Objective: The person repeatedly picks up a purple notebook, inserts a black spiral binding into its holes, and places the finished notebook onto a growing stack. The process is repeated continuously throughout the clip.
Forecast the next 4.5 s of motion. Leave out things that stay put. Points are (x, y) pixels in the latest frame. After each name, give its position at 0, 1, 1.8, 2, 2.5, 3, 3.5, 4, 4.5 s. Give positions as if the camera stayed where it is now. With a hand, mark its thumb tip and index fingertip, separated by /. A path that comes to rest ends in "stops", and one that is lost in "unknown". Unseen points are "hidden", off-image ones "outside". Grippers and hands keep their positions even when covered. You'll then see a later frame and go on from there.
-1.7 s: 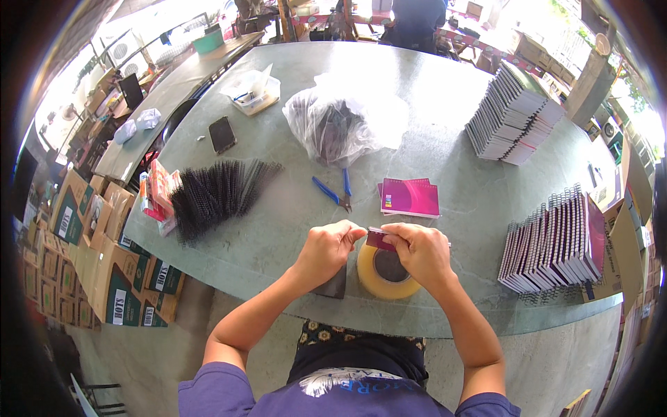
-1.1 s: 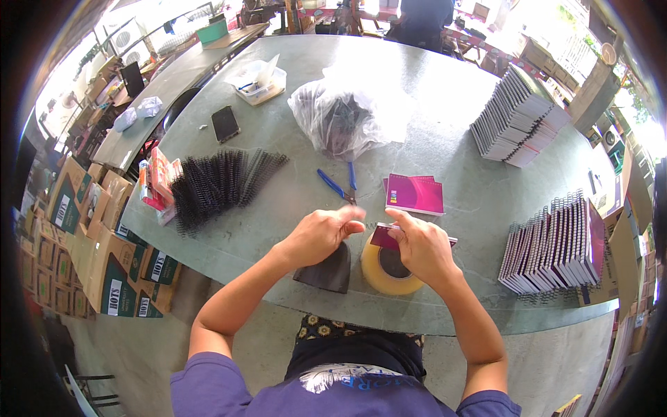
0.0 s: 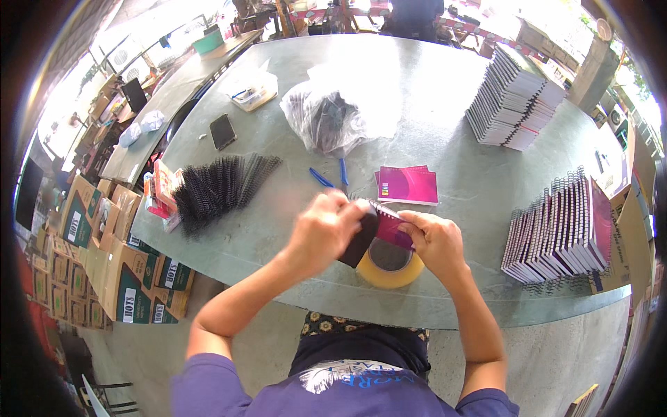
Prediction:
purple notebook: (396, 229) (416, 231) (393, 222) (398, 226) (372, 219) (565, 241) (603, 222) stops
black rubber pad: (357, 238) (390, 248) (331, 257) (329, 254) (326, 247) stops
black spiral binding coil: (373, 205) (386, 198) (397, 214) (402, 217) (381, 213) (484, 214) (592, 213) stops
left hand: (350, 217)/(356, 194) (390, 224)/(400, 205) (351, 240)/(355, 222) (353, 226)/(359, 210) (431, 249)/(436, 239) (455, 214)/(459, 187) (389, 203)/(392, 195) (382, 202)/(385, 197) (385, 191)/(389, 187)
right hand: (405, 228)/(402, 217) (416, 242)/(415, 224) (412, 238)/(408, 221) (416, 233)/(413, 216) (425, 245)/(419, 238) (554, 253)/(563, 227) (585, 248)/(593, 232) (446, 234)/(448, 221) (442, 225)/(446, 213)

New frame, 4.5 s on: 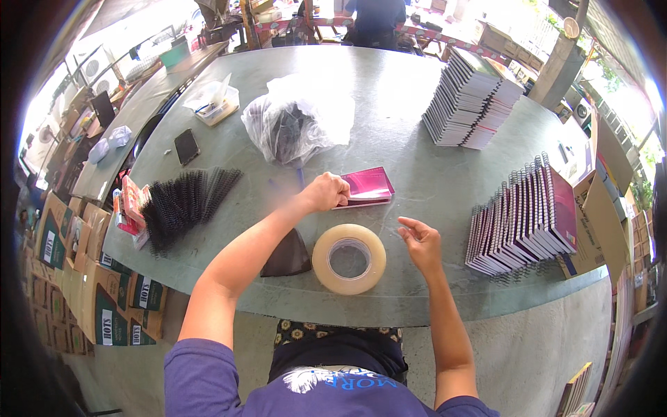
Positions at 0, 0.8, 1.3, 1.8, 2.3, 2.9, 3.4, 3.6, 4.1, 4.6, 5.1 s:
purple notebook: (365, 186) (349, 237) (343, 238) (339, 241) (340, 241) (354, 223) (362, 231) (358, 227) (362, 226) (362, 226) (370, 231)
black rubber pad: (288, 256) (288, 256) (288, 256) (288, 256) (288, 256) (288, 256) (323, 233) (309, 214) (311, 212) (318, 215) (337, 237)
black spiral binding coil: hidden (236, 179) (323, 231) (325, 234) (332, 226) (302, 206) (338, 217) (336, 212) (340, 207) (347, 213) (357, 220)
left hand: (343, 198)/(347, 193) (232, 188)/(226, 184) (316, 237)/(315, 229) (316, 227)/(313, 222) (322, 235)/(313, 224) (288, 262)/(286, 234) (309, 215)/(313, 194) (307, 204)/(310, 187) (300, 200)/(297, 186) (314, 197)/(315, 179) (333, 211)/(334, 192)
right hand: (402, 226)/(405, 215) (361, 230)/(358, 223) (349, 230)/(346, 221) (348, 234)/(343, 229) (346, 234)/(346, 228) (369, 224)/(368, 212) (373, 232)/(371, 223) (375, 231)/(374, 222) (373, 234)/(374, 223) (373, 227)/(371, 215) (367, 234)/(367, 221)

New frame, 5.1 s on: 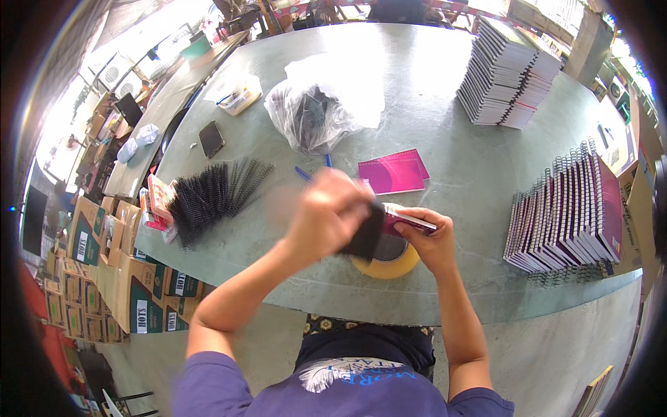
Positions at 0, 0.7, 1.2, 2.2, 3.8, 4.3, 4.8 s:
purple notebook: (401, 222) (417, 227) (375, 223) (411, 215) (618, 209) hidden hidden
purple notebook: (391, 174) (391, 174) (391, 174) (391, 174) (402, 172) (420, 151) (432, 217)
black rubber pad: (363, 231) (392, 244) (329, 277) stops
black spiral binding coil: (388, 210) (380, 210) (374, 211) (412, 201) (601, 198) hidden hidden
left hand: (358, 202)/(358, 182) (389, 204)/(394, 191) (330, 248)/(332, 231) (404, 208)/(411, 173) (380, 197)/(380, 182) (383, 190)/(398, 178) (205, 147)/(204, 142)
right hand: (398, 226)/(398, 211) (400, 232)/(393, 212) (400, 228)/(395, 214) (435, 224)/(432, 210) (440, 184)/(438, 186) (456, 130)/(436, 130) (429, 200)/(429, 204)

